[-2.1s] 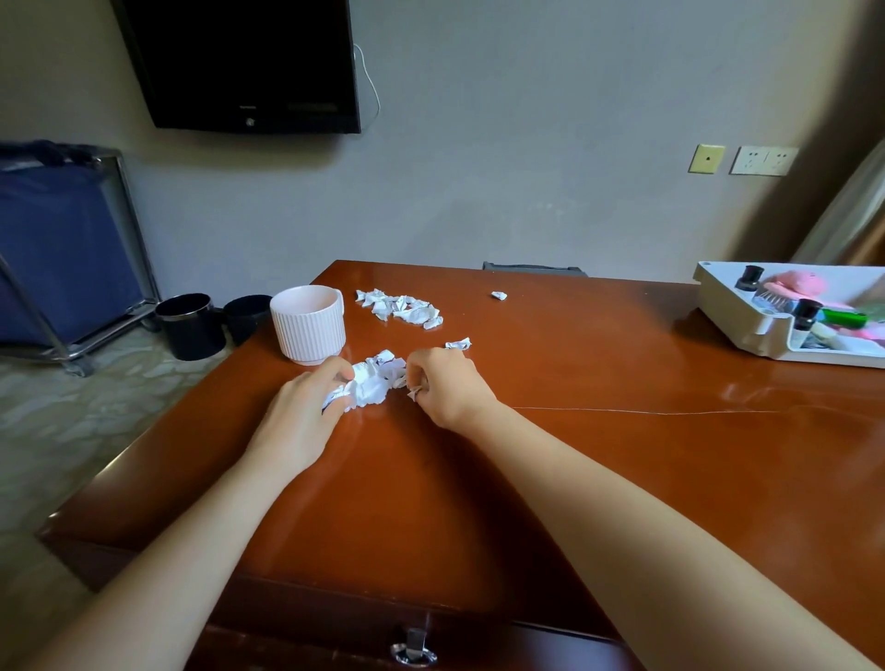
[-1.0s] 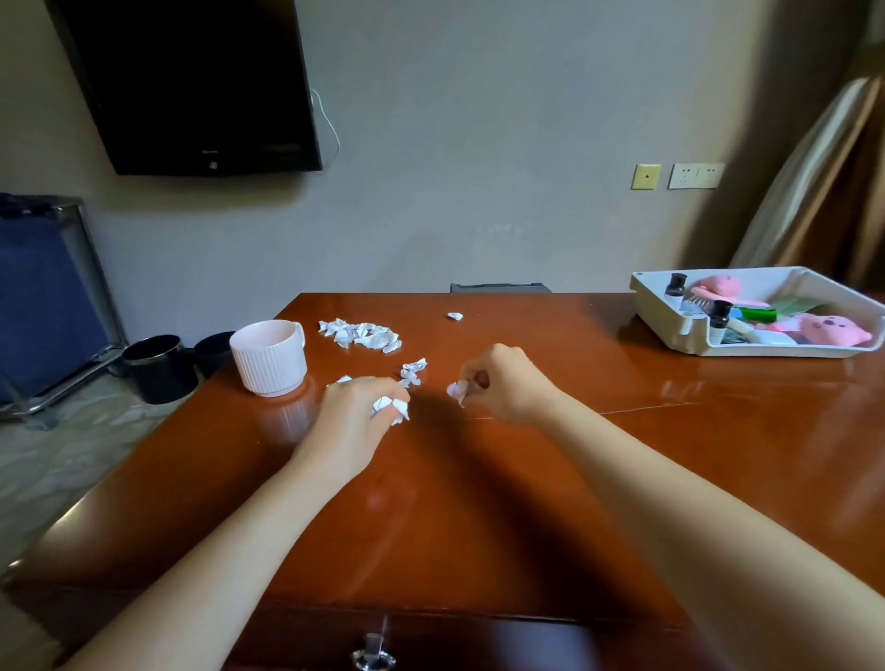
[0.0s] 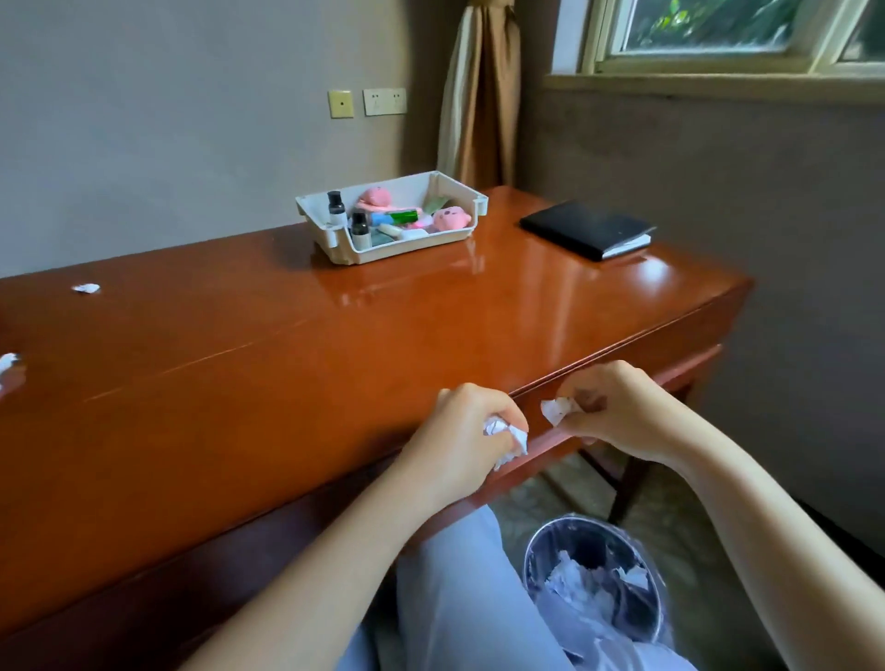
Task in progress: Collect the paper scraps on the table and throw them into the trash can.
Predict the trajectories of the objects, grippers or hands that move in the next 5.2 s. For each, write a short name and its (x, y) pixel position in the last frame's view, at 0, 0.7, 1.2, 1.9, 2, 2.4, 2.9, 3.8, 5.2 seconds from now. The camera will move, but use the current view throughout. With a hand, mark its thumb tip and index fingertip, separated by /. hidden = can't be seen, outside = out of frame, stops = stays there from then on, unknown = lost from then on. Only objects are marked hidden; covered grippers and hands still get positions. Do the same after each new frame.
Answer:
bunch of white paper scraps: (506, 436) (615, 503) hidden hidden hidden hidden hidden hidden hidden
bunch of white paper scraps: (557, 410) (639, 521) hidden hidden hidden hidden hidden hidden hidden
bunch of white paper scraps: (7, 364) (7, 364) (7, 364) (7, 364) (7, 364) (7, 364) (7, 364) outside hidden
left hand: (513, 431)/(526, 438) (617, 501)/(623, 507) (613, 521)/(609, 507) (546, 445)/(556, 440) (502, 419)/(516, 414) (265, 398)/(294, 376) outside outside outside
right hand: (561, 427)/(564, 428) (648, 535)/(649, 537) (642, 534)/(633, 521) (575, 433)/(562, 432) (546, 409)/(529, 416) (328, 371)/(318, 373) (90, 417)/(96, 398) outside outside

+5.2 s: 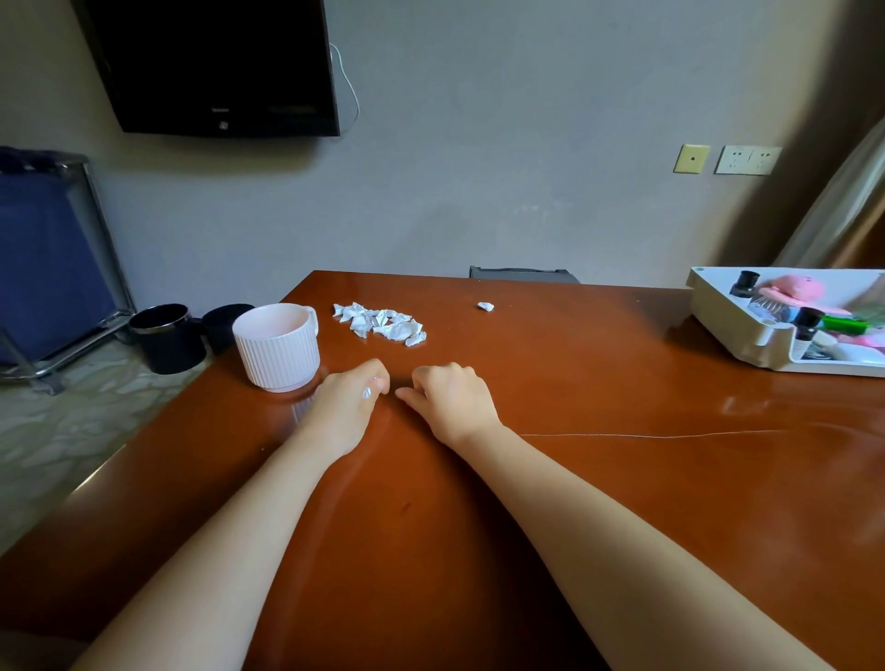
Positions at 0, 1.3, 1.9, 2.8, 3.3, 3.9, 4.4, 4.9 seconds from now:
bunch of white paper scraps: (368, 393) outside outside hidden hidden hidden hidden hidden
left hand: (369, 381)/(378, 378) outside outside outside outside outside outside (550, 436)/(548, 403)
right hand: (399, 383)/(424, 396) outside outside outside outside outside outside (613, 449)/(604, 427)

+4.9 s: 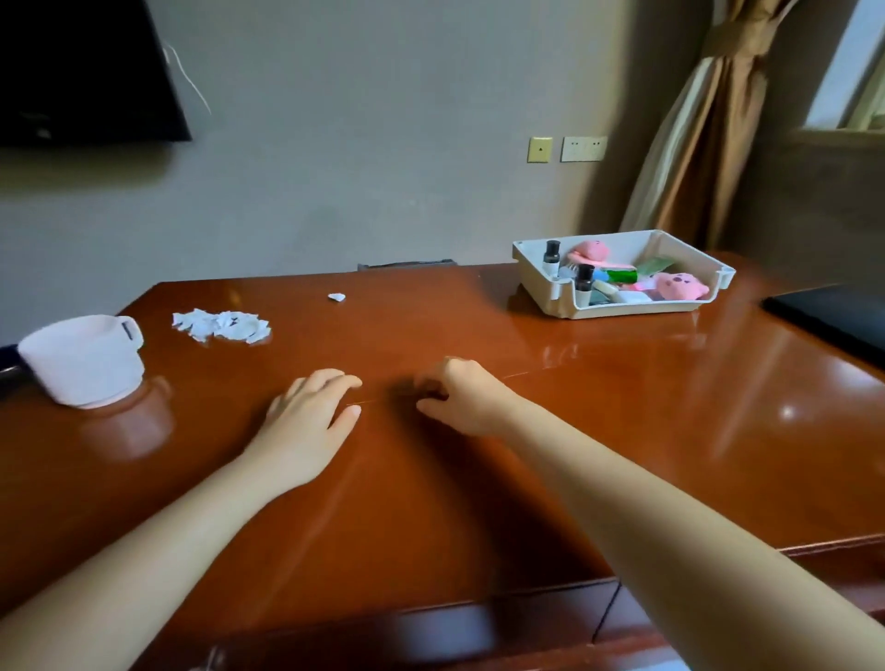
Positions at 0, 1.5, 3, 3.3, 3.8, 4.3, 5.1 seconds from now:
bunch of white paper scraps: (201, 324) (216, 315) (213, 332) (216, 334) (236, 322) (245, 310) (301, 307)
bunch of white paper scraps: (245, 328) (228, 319) (318, 285) (301, 288) (301, 317) (326, 298) (351, 304)
small white paper scrap: (336, 296) (336, 296) (318, 289) (303, 302) hidden hidden hidden
left hand: (358, 398)/(362, 371) (215, 314)/(225, 303) (200, 291)/(222, 292) (207, 291)/(231, 295) (235, 292)/(253, 304) (246, 287)/(265, 303) (318, 286)/(315, 308)
right hand: (417, 401)/(417, 385) (230, 325)/(225, 318) (332, 288)/(325, 291) (318, 295)/(309, 298) (325, 325)/(319, 334) (342, 302)/(335, 293) (361, 318)/(358, 319)

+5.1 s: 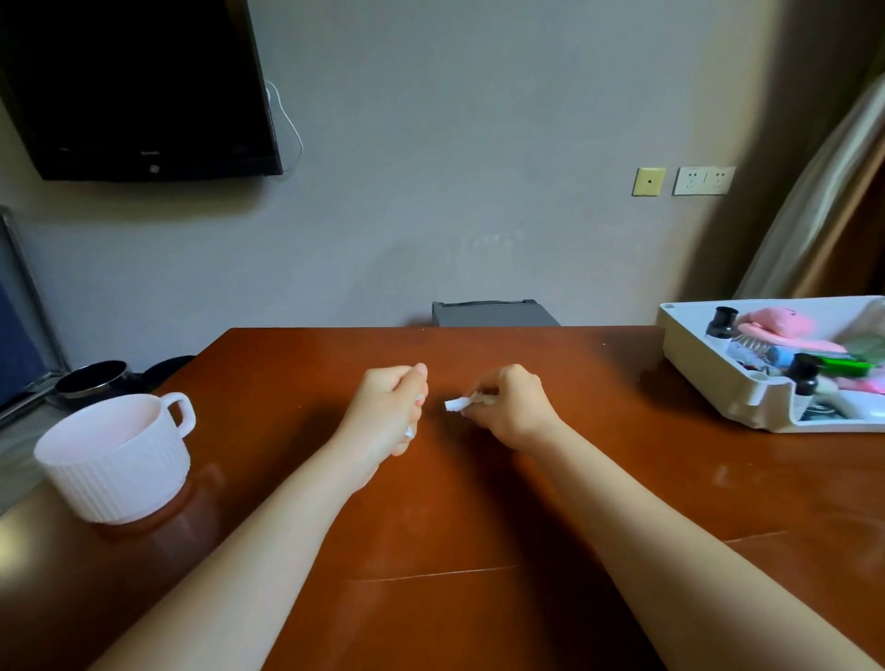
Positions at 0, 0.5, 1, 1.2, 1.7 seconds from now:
bunch of white paper scraps: (409, 429) (639, 542) outside outside outside
bunch of white paper scraps: (466, 403) (676, 418) outside hidden hidden
left hand: (419, 367)/(415, 403) (574, 398)/(596, 443) outside unknown
right hand: (467, 406)/(462, 407) (677, 427)/(674, 422) outside unknown

